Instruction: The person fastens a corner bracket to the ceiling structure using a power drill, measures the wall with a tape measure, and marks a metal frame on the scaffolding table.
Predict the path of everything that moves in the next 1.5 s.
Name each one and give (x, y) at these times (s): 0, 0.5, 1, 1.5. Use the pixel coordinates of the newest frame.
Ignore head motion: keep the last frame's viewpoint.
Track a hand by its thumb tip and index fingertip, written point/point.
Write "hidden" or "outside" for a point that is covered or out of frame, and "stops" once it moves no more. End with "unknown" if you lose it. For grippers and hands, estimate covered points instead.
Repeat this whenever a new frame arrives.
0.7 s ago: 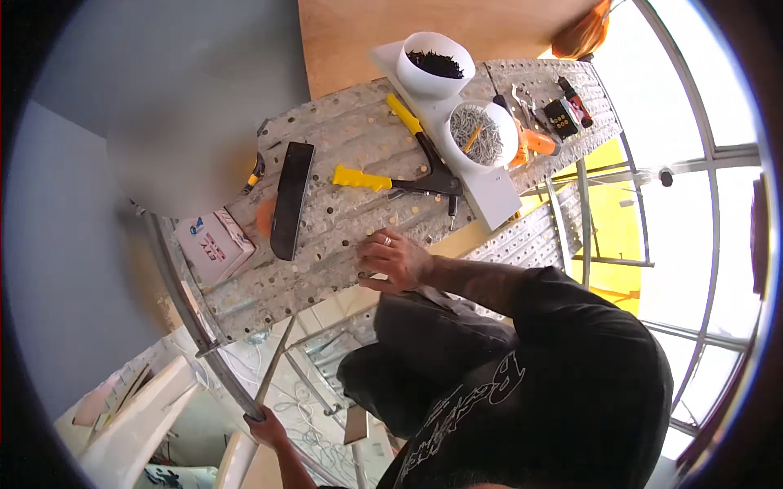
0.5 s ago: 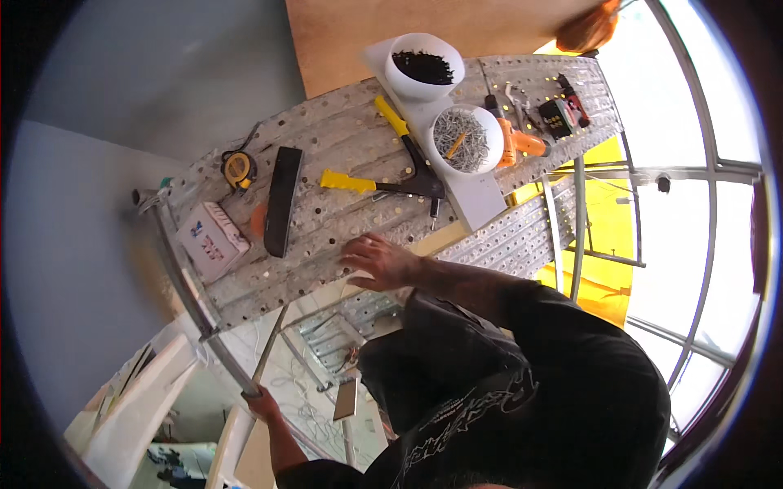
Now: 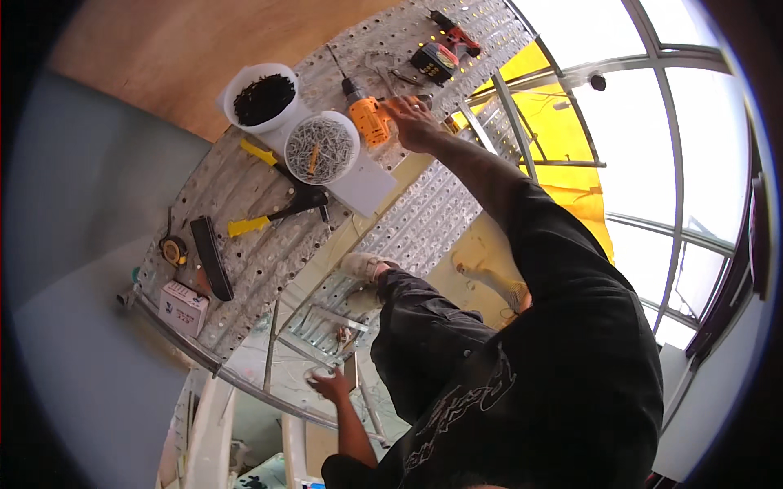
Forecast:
orange power drill: (371, 119) (399, 121) (437, 283) hidden
left hand: (332, 373)/(305, 375) (357, 435)/(341, 437) (343, 410)/(323, 408) unknown
right hand: (389, 120)/(375, 98) (413, 124)/(406, 107) (431, 272)/(417, 261) unknown

